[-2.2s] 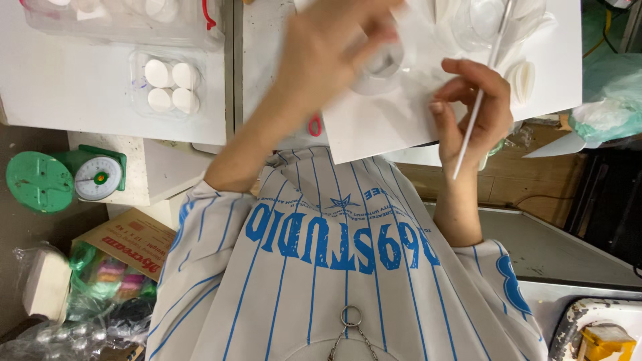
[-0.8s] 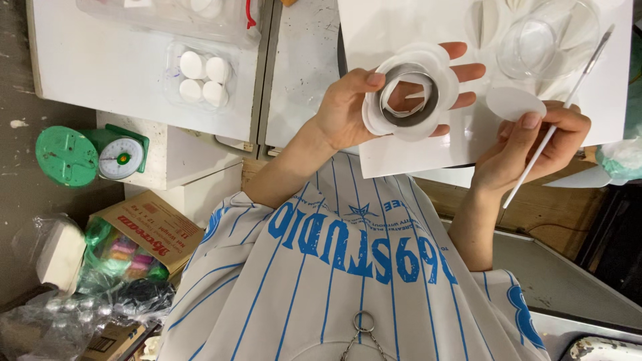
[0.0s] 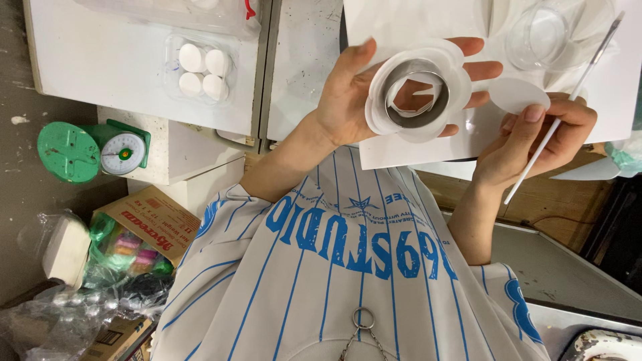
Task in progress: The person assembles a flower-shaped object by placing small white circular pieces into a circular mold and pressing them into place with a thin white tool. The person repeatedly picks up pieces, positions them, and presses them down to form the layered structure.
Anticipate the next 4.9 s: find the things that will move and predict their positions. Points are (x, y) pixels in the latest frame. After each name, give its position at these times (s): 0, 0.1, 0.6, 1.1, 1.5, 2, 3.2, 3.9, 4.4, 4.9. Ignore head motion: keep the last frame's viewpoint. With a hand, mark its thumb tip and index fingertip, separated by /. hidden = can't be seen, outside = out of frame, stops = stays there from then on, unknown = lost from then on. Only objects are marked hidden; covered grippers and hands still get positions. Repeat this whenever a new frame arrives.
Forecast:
metal ring mold with white paper flower: (416, 94) (419, 96) (423, 101) (431, 100) (430, 103) (417, 89) (434, 67) (428, 56) stops
thin white brush: (565, 107) (563, 107) (567, 109) (578, 113) (572, 111) (570, 108) (505, 128) (486, 108) (484, 105) (490, 89)
white paper disc: (519, 96) (517, 97) (523, 97) (536, 98) (530, 97) (527, 94) (445, 119) (422, 99) (420, 99) (426, 99)
left hand: (367, 52)/(467, 52) (363, 43)/(467, 53) (354, 32)/(476, 58) (382, 66)/(491, 54) (400, 111)/(484, 55) (408, 99)/(433, 50) (422, 89)/(411, 84) (412, 86)/(399, 94) (411, 87)/(397, 95) (425, 90)/(418, 83)
right hand: (538, 108)/(543, 112) (537, 109)/(542, 113) (545, 107)/(549, 111) (556, 110)/(558, 113) (550, 107)/(553, 112) (547, 104)/(549, 110) (472, 120)/(483, 122) (450, 83)/(479, 104) (446, 81)/(475, 104) (438, 81)/(468, 98)

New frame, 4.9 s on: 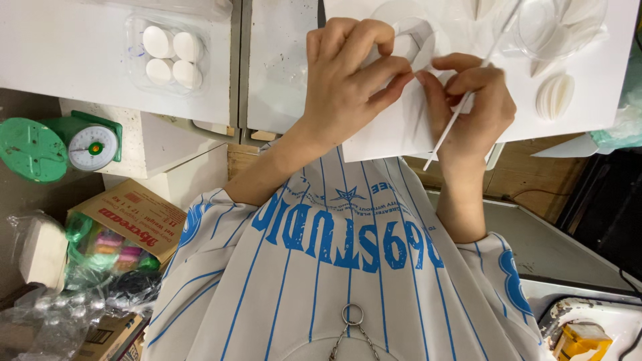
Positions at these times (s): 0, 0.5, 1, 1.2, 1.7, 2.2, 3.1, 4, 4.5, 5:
metal ring mold with white paper flower: (409, 42) (409, 42) (409, 42) (409, 42) (415, 54) (419, 59) (423, 59) stops
thin white brush: (476, 76) (453, 81) (460, 73) (465, 73) (534, 60) outside (492, 142) (499, 120) (498, 121) (549, 103)
left hand: (409, 79)/(401, 72) (409, 73)/(393, 67) (412, 80)/(399, 70) (404, 86)/(388, 67) (396, 68)/(393, 44) (402, 94)/(403, 66) (422, 87)/(433, 27) unknown
right hand: (423, 68)/(454, 87) (424, 74)/(445, 87) (427, 61)/(447, 82) (426, 65)/(454, 82) (511, 80)/(504, 48) outside (465, 126)/(465, 110) (493, 108)/(500, 100) (497, 106)/(503, 98) (511, 100)/(531, 66)

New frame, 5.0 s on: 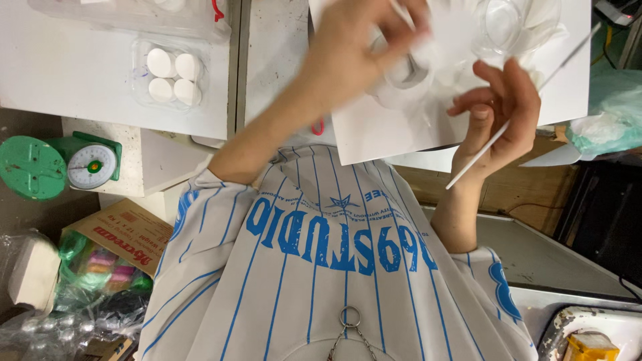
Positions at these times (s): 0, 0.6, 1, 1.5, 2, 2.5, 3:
thin white brush: (524, 106) (468, 100) (464, 97) (465, 98) (463, 97) (463, 98) (468, 85)
right hand: (489, 105)/(506, 74) (421, 89)/(440, 96) (420, 82)/(441, 102) (418, 83)/(441, 102) (415, 84)/(437, 104) (416, 85)/(438, 100) (416, 91)/(426, 101)

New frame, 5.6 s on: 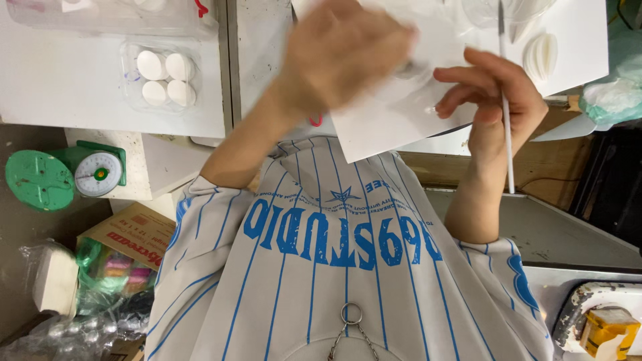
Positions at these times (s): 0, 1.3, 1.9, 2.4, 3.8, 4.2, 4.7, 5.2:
thin white brush: (506, 98) hidden (511, 99) (517, 101) (466, 81) (462, 85) stops
white paper disc: hidden (371, 145) (371, 133) (370, 129) (400, 86) (397, 90) stops
left hand: (392, 60)/(403, 46) (371, 132)/(360, 134) (372, 132)/(357, 129) (370, 128)/(357, 127) (389, 75)/(367, 90) (388, 79)/(368, 91) (388, 76)/(366, 91) (391, 78)/(373, 76)
right hand: (492, 94)/(474, 68) outside/(560, 15) (484, 95)/(460, 84) (503, 88)/(473, 83) (421, 64)/(451, 84) (417, 66)/(449, 89) (417, 67)/(446, 92) (412, 71)/(444, 91)

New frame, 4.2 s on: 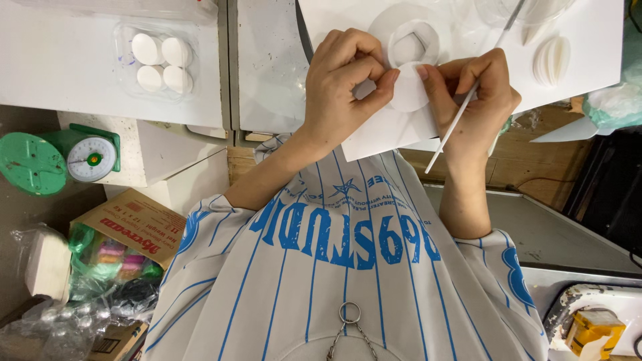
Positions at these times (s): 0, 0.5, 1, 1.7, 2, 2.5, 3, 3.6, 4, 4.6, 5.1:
metal ring mold with white paper flower: (411, 43) (411, 43) (411, 43) (411, 43) (411, 43) (416, 48) (394, 47) (399, 63) (405, 63) (399, 64) (396, 62)
thin white brush: (475, 85) (477, 84) (474, 84) (467, 79) (470, 81) (527, 88) (524, 84) (513, 83) (513, 84) (510, 85) (507, 83)
left hand: (398, 76)/(378, 87) (399, 73)/(376, 87) (402, 75)/(384, 72) (408, 91)/(399, 76) (413, 83)/(400, 67) (420, 79)/(426, 8) (343, 19)/(409, 16) (363, 37)/(418, 15) (375, 65)/(410, 30) (331, 24)/(407, 32) (300, 12)/(405, 26)
right hand: (429, 63)/(461, 89) (429, 64)/(458, 91) (423, 68)/(456, 90) (429, 77)/(451, 103) (430, 70)/(449, 90) (482, 66)/(504, 65) (478, 65)/(500, 65) (450, 87)/(485, 66) (451, 85)/(486, 66) (458, 83)/(483, 68) (456, 81)/(479, 66)

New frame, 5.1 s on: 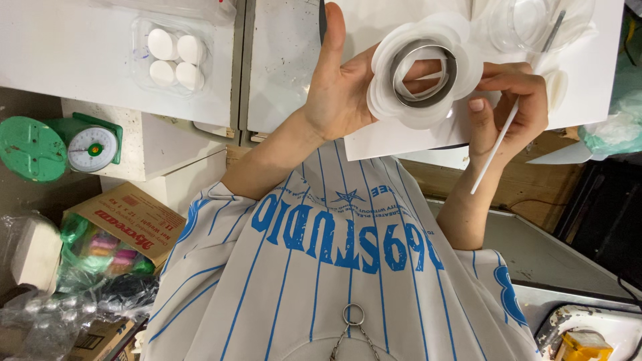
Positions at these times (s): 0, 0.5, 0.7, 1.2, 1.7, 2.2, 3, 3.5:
metal ring mold with white paper flower: (422, 73) (428, 82) (427, 83) (424, 81) (421, 89) stops
left hand: (326, 18)/(424, 40) (373, 58)/(427, 45) (380, 74)/(432, 43) (385, 112)/(431, 41) (390, 114)/(442, 50) (357, 28)/(440, 40) (381, 65)/(435, 41) (387, 68)/(441, 43)
right hand: (470, 95)/(492, 83) (464, 100)/(494, 82) (466, 102)/(492, 84) (463, 103)/(490, 84) (456, 117)/(485, 87) (473, 114)/(485, 85) (470, 108)/(480, 86) (470, 105)/(480, 85)

